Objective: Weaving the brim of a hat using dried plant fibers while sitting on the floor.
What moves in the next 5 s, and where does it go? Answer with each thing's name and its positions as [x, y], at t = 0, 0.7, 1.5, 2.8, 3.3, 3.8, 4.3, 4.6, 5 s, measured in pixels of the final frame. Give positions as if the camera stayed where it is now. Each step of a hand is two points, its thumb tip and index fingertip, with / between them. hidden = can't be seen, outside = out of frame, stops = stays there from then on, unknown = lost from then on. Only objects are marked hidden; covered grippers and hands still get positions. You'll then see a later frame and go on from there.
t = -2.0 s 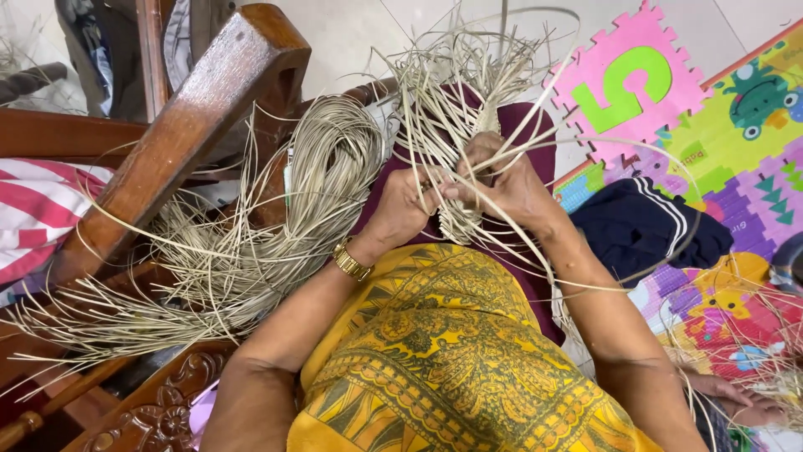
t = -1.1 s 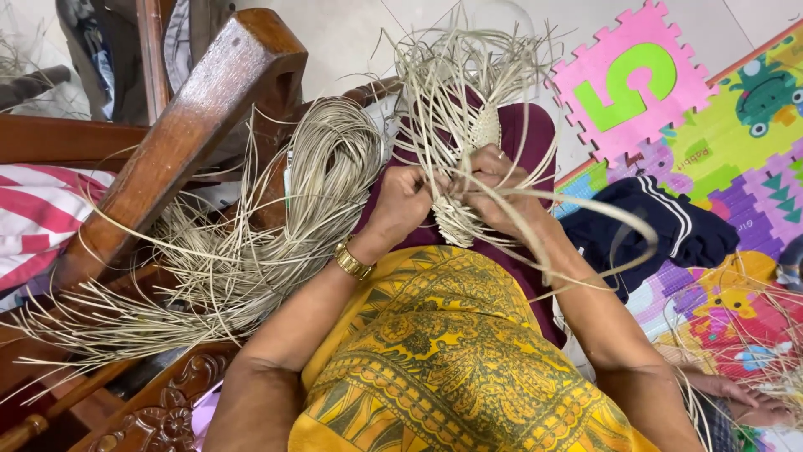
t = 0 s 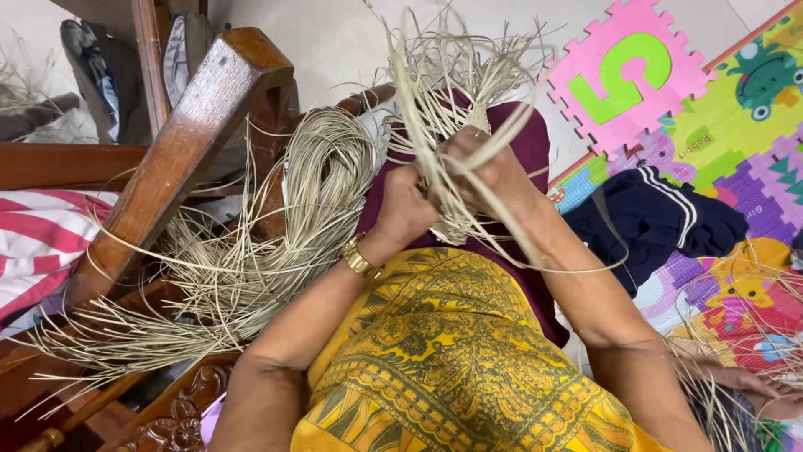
left hand: [446, 184]/[450, 185] [432, 181]/[448, 173] [436, 181]/[446, 180] [439, 167]/[437, 182] [428, 181]/[424, 186] [423, 179]/[431, 176] [408, 186]/[420, 186] [434, 188]/[429, 183] [428, 186]/[434, 184]
right hand: [445, 174]/[448, 177] [445, 165]/[451, 167] [456, 169]/[456, 172] [426, 219]/[439, 185] [466, 235]/[477, 226] [463, 233]/[469, 225] [455, 203]/[460, 195] [450, 206]/[449, 199] [427, 163]/[429, 162]

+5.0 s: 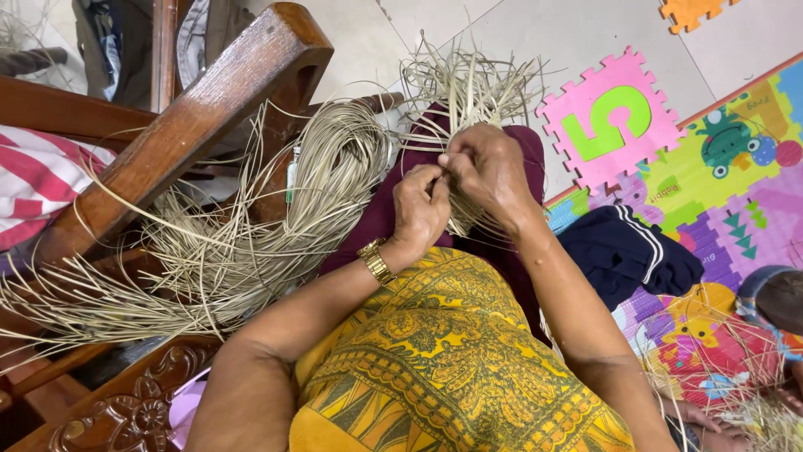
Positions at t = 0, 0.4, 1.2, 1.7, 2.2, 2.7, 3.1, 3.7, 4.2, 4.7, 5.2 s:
partly woven straw hat: [469, 169] [470, 168] [470, 168] [471, 162] [475, 164] [489, 164] [478, 163] [477, 171] [476, 174] [471, 169] [460, 172]
left hand: [445, 181]/[450, 179] [445, 180]/[452, 182] [441, 179]/[449, 178] [442, 172]/[449, 178] [445, 176]/[454, 178] [487, 170]/[487, 177] [455, 170]/[442, 156] [462, 166]/[462, 153] [426, 176]/[415, 175] [443, 184]/[435, 182] [426, 199]/[433, 199]
right hand: [450, 156]/[452, 156] [447, 159]/[444, 158] [446, 163]/[446, 162] [502, 207]/[500, 211] [600, 203]/[634, 200] [478, 194]/[483, 190] [461, 199]/[465, 197] [466, 183]/[465, 178] [328, 281]/[306, 267] [490, 194]/[491, 199] [452, 207]/[437, 193]

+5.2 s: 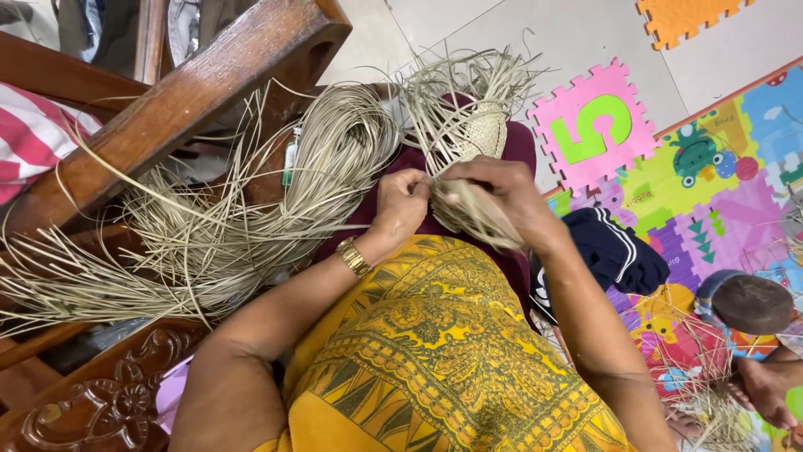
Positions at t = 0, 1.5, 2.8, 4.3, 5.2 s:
partly woven straw hat: [472, 157] [483, 154] [481, 154] [488, 156] [484, 162]
left hand: [431, 183]/[438, 184] [447, 186]/[447, 189] [447, 179]/[455, 182] [455, 180]/[449, 186] [459, 178]/[450, 182]
right hand: [465, 191]/[450, 175] [455, 180]/[450, 177] [468, 195]/[459, 189] [465, 171]/[472, 174] [488, 152]/[473, 163]

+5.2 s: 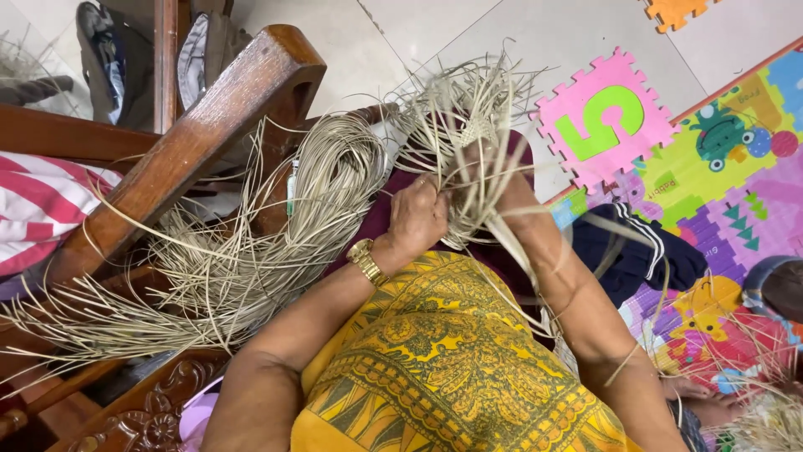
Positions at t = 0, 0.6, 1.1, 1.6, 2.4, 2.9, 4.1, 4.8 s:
partly woven straw hat: [467, 173] [469, 173] [472, 170] [476, 174] [449, 156] [454, 172] [488, 170] [482, 165]
left hand: [448, 191]/[440, 195] [444, 187]/[451, 189] [446, 184]/[460, 176] [449, 177]/[462, 183] [408, 177]/[414, 165] [425, 184]/[440, 177] [479, 189]/[485, 186] [490, 177]/[492, 186]
right hand: [464, 165]/[453, 176] [466, 189]/[459, 189] [494, 210]/[456, 177] [470, 185]/[459, 190] [429, 181]/[432, 177] [445, 191]/[445, 187] [609, 205]/[591, 219] [736, 245]/[763, 253]

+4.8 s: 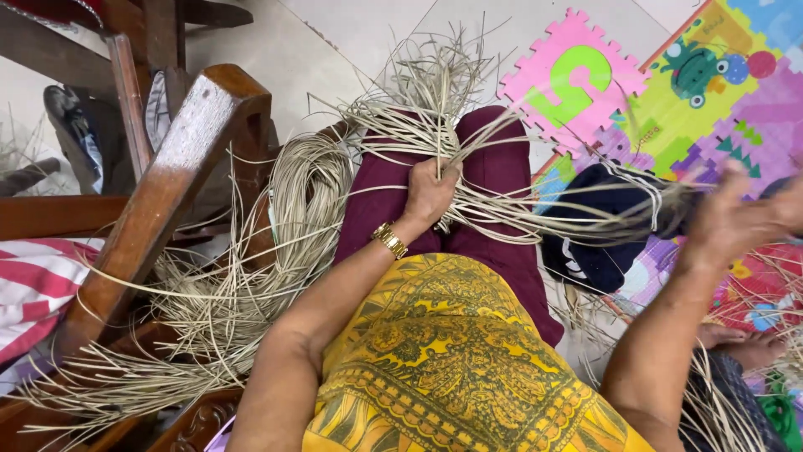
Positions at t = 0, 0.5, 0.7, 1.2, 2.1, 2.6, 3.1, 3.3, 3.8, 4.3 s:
partly woven straw hat: [447, 157] [442, 159] [436, 159] [429, 160] stops
left hand: [457, 167]/[462, 174] [449, 163]/[453, 175] [432, 145]/[437, 152] [426, 175]/[413, 172] [415, 183]/[419, 191] [423, 183]/[418, 202] [414, 183]/[419, 194] [415, 183]/[420, 194] [415, 186]/[421, 194] [410, 192]/[419, 193]
right hand: [721, 172]/[751, 174] [450, 180]/[452, 175] [456, 177]/[449, 175] [470, 155]/[463, 162] [469, 162]/[461, 169] [606, 176]/[608, 173] [441, 164]/[442, 167] [442, 157]/[443, 167] [458, 154]/[466, 160] [459, 153]/[458, 142]

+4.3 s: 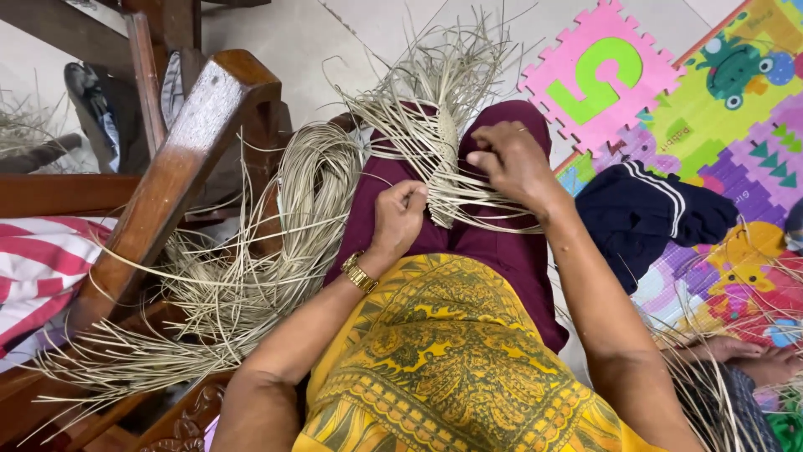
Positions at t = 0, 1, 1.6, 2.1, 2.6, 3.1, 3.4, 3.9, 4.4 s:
left hand: [423, 193]/[432, 195] [428, 189]/[435, 193] [438, 192]/[432, 187] [436, 186]/[433, 186] [424, 184]/[424, 188] [424, 182]/[433, 195] [421, 186]/[419, 207] [440, 172]/[439, 180] [437, 175]/[432, 166]
right hand: [475, 156]/[475, 144] [449, 182]/[458, 154] [451, 188]/[455, 187] [433, 180]/[426, 179] [431, 166]/[430, 160] [468, 182]/[465, 187] [606, 146]/[647, 115] [448, 201]/[445, 201] [444, 173]/[441, 163]

